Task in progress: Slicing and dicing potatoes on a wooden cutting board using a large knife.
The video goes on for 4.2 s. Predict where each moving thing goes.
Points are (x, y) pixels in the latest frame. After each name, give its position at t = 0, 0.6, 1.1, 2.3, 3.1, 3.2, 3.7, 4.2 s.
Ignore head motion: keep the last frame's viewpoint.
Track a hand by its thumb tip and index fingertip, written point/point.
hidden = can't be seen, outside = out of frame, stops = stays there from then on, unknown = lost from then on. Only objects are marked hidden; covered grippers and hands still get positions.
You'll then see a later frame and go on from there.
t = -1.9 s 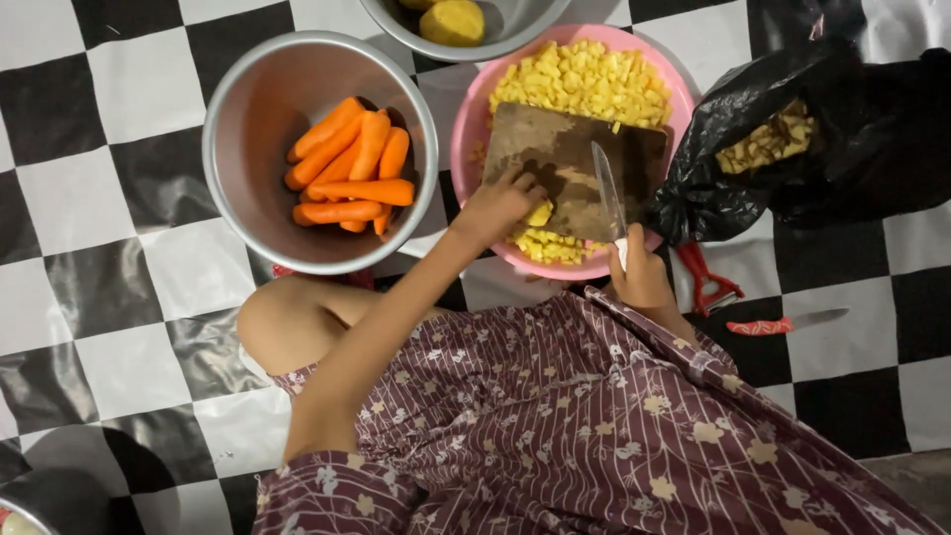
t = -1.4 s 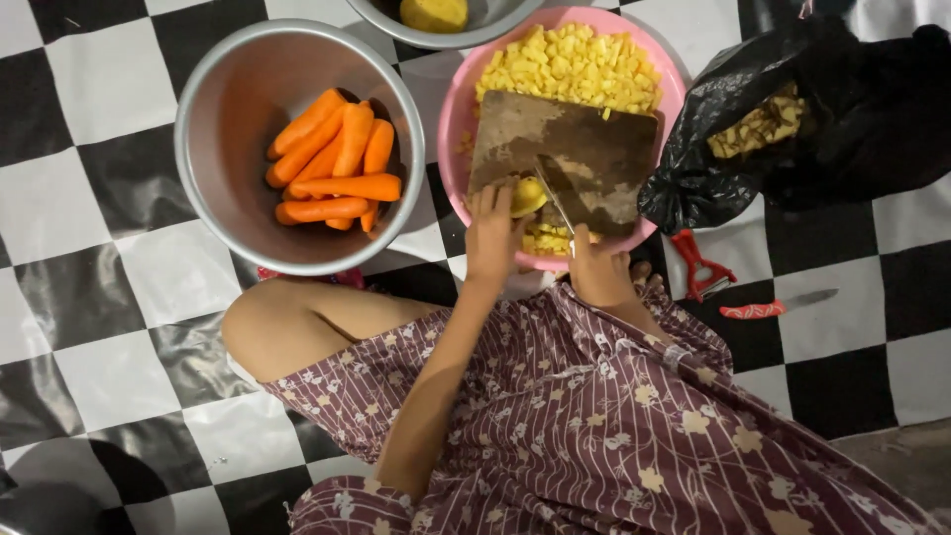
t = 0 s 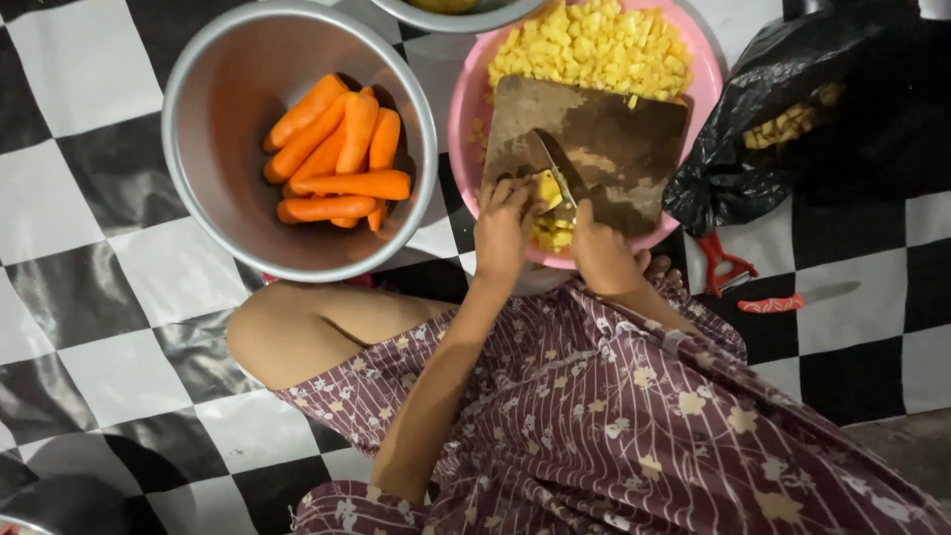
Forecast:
large knife with white handle: (562, 178) (556, 180) (554, 193) (548, 181) (553, 184) (550, 186) (564, 177) (540, 188)
left hand: (545, 206)/(532, 193) (545, 207)/(534, 191) (547, 206)/(532, 192) (529, 200)/(520, 197) (526, 197)/(511, 194) (525, 198)/(513, 197) (523, 195)/(511, 193) (516, 193)/(507, 186)
right hand: (583, 239)/(583, 210) (574, 243)/(576, 211) (580, 254)/(575, 241) (573, 230)/(575, 208) (570, 236)/(579, 210) (571, 227)/(584, 211) (572, 225)/(587, 199) (562, 231)/(565, 202)

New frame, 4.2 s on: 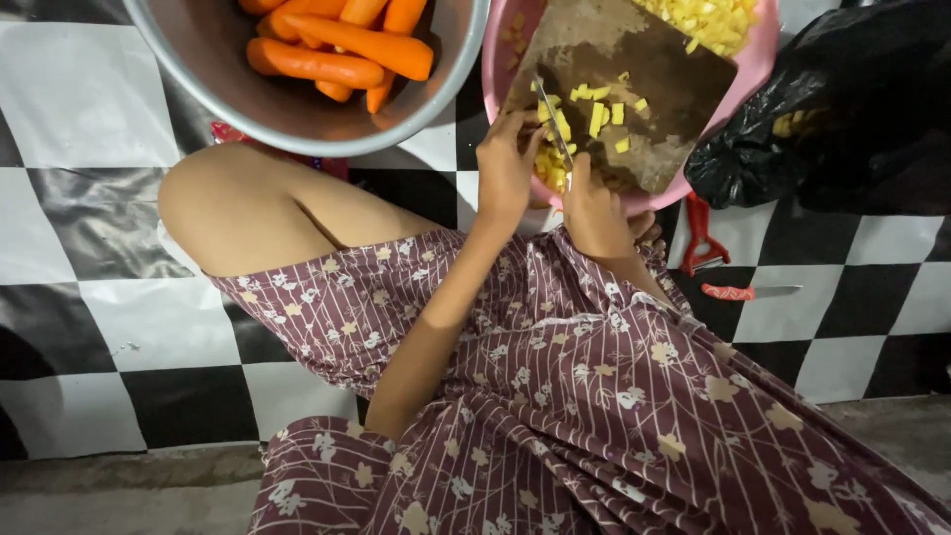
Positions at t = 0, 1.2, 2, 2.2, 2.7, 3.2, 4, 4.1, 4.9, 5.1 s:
large knife with white handle: (557, 137) (558, 174) (589, 173) (598, 173) (622, 173) (659, 156) (667, 154) (668, 154) (734, 140) (668, 142)
small cut piece of potato: (576, 119) (612, 99) (607, 113) (594, 118) (581, 113) hidden hidden hidden hidden hidden
left hand: (548, 131)/(541, 121) (615, 162)/(585, 83) (617, 223)/(640, 179) (605, 219)/(612, 186) (537, 141)/(546, 117) (623, 172)/(617, 125) (541, 192)/(551, 188) (541, 193)/(555, 184) outside outside
right hand: (568, 188)/(579, 158) (552, 197)/(562, 162) (643, 204)/(634, 198) (644, 208)/(636, 206) (669, 217)/(689, 211) (678, 211)/(699, 207) (684, 212)/(705, 211) (679, 214)/(703, 209) (703, 193)/(711, 197) (658, 200)/(672, 189)

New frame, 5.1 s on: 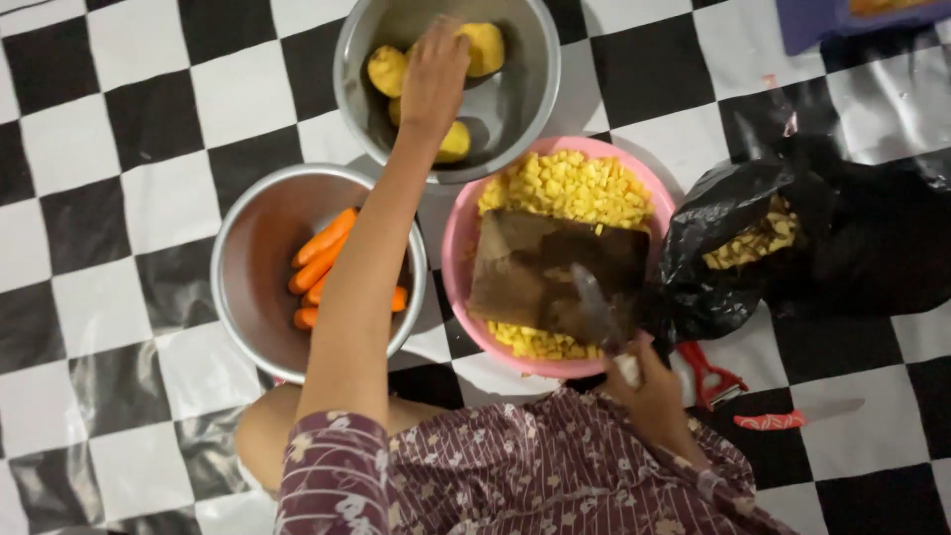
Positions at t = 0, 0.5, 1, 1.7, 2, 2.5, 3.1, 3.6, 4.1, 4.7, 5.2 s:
large knife with white handle: (602, 318) (599, 309) (523, 304) (501, 360) (509, 365) (490, 337) (501, 360) (483, 354) (481, 337) (485, 341) (489, 336)
large peeled potato: (443, 45) (454, 79) (450, 320) (418, 367) (431, 364) (437, 367) (436, 360) (444, 358) (450, 361) (459, 364) (461, 370)
left hand: (452, 61)/(456, 36) (469, 95)/(427, 63) (484, 302)/(436, 294) (446, 339)/(438, 334) (446, 346)/(444, 337) (441, 356)/(445, 340) (442, 348)/(445, 336) (444, 348)/(445, 337) (441, 344)/(444, 335) (441, 347)/(449, 334) (489, 353)/(459, 335)
right hand: (607, 368)/(620, 355) (597, 355)/(610, 353) (533, 343)/(542, 339) (535, 400)/(533, 386) (544, 397)/(539, 380) (511, 387)/(512, 356) (514, 390)/(521, 371) (518, 387)/(515, 377) (514, 372)/(510, 351) (519, 372)/(514, 355) (505, 380)/(509, 362)

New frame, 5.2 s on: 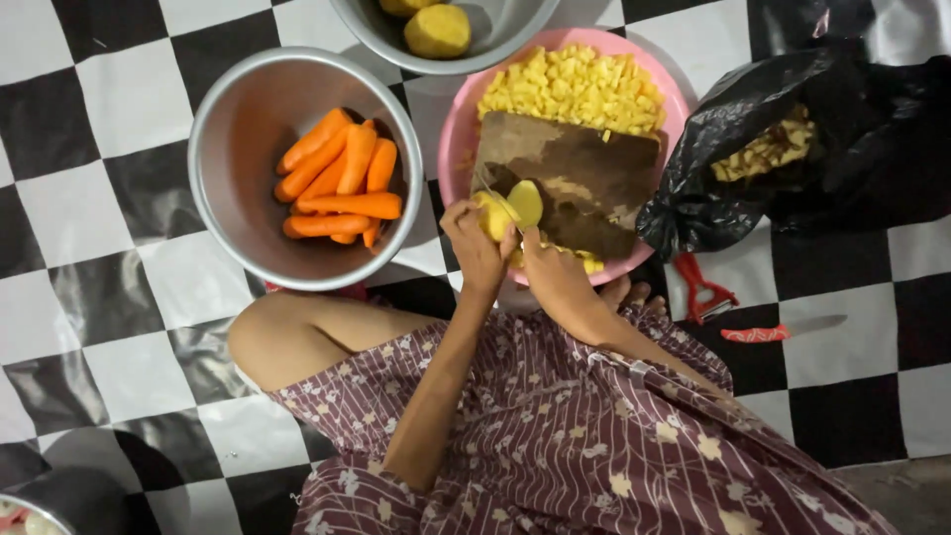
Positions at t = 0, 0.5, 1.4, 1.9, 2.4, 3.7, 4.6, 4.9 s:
left hand: (515, 223)/(485, 208) (489, 202)/(479, 198) (465, 203)/(467, 199) (461, 205)/(467, 199) (464, 206)/(469, 200) stops
right hand: (529, 260)/(533, 243) (531, 252)/(534, 237) (538, 273)/(547, 248) (555, 278)/(556, 258) (544, 275)/(549, 265) (522, 271)/(541, 257) (532, 271)/(535, 221) (532, 273)/(536, 232)

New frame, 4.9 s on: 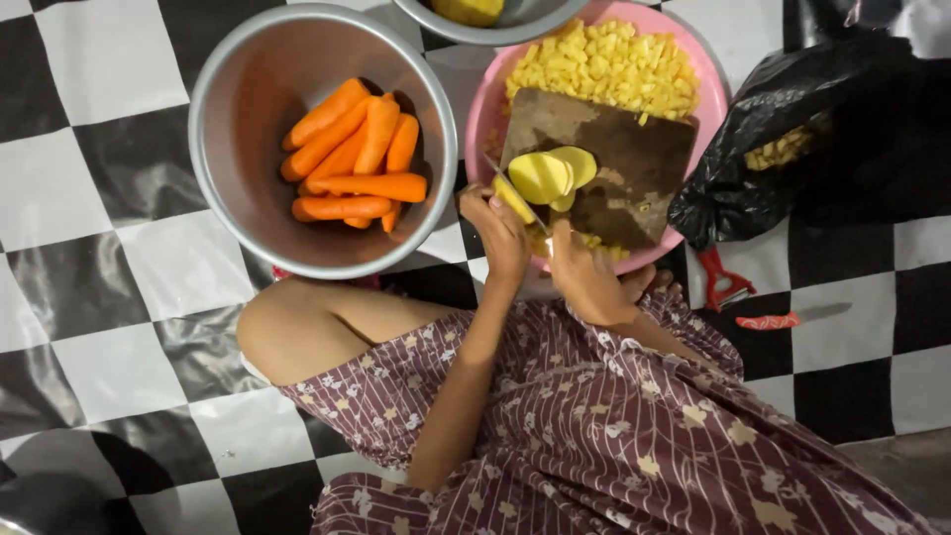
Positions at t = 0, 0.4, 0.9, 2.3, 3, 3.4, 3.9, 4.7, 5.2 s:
large knife with white handle: (526, 208) (523, 218) (518, 212) (554, 180) (557, 203) (549, 198) (540, 190) (553, 203) (551, 196)
large peeled potato: (511, 198) (510, 198) (512, 199) (542, 185) stops
left hand: (493, 195)/(498, 189) (491, 196)/(496, 191) (492, 197)/(496, 193) (525, 183)/(525, 176) stops
right hand: (552, 261)/(560, 219) (547, 258)/(556, 227) (552, 244)/(554, 230) (583, 247)/(586, 202) (588, 252)/(585, 234) (584, 242)/(579, 228) (572, 238)/(569, 212) (584, 256)/(581, 227) (582, 247)/(582, 227)

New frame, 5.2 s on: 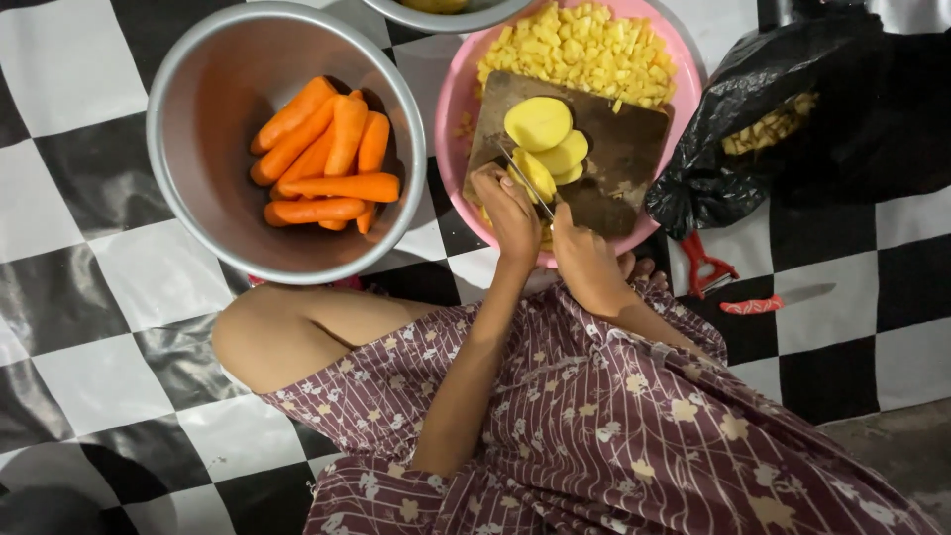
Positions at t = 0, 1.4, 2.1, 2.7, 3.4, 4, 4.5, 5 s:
large knife with white handle: (533, 189) (541, 163) (584, 172) (587, 178) (575, 186) (566, 189) (535, 203) (564, 191)
large peeled potato: (530, 175) (532, 177) (532, 158) (525, 158) (487, 164) (481, 168) (488, 170) (501, 174)
left hand: (503, 177)/(510, 176) (509, 177)/(511, 177) (547, 187)/(502, 142) (546, 179)/(504, 138) (475, 162)/(484, 166) (492, 184)/(463, 169) (495, 184)/(465, 151) (509, 189)/(485, 161)
right hand: (567, 240)/(566, 220) (547, 220)/(567, 196) (579, 227)/(603, 201) (580, 228)/(603, 203) (572, 234)/(591, 207) (574, 228)/(591, 204) (551, 246)/(558, 221) (569, 230)/(582, 204)

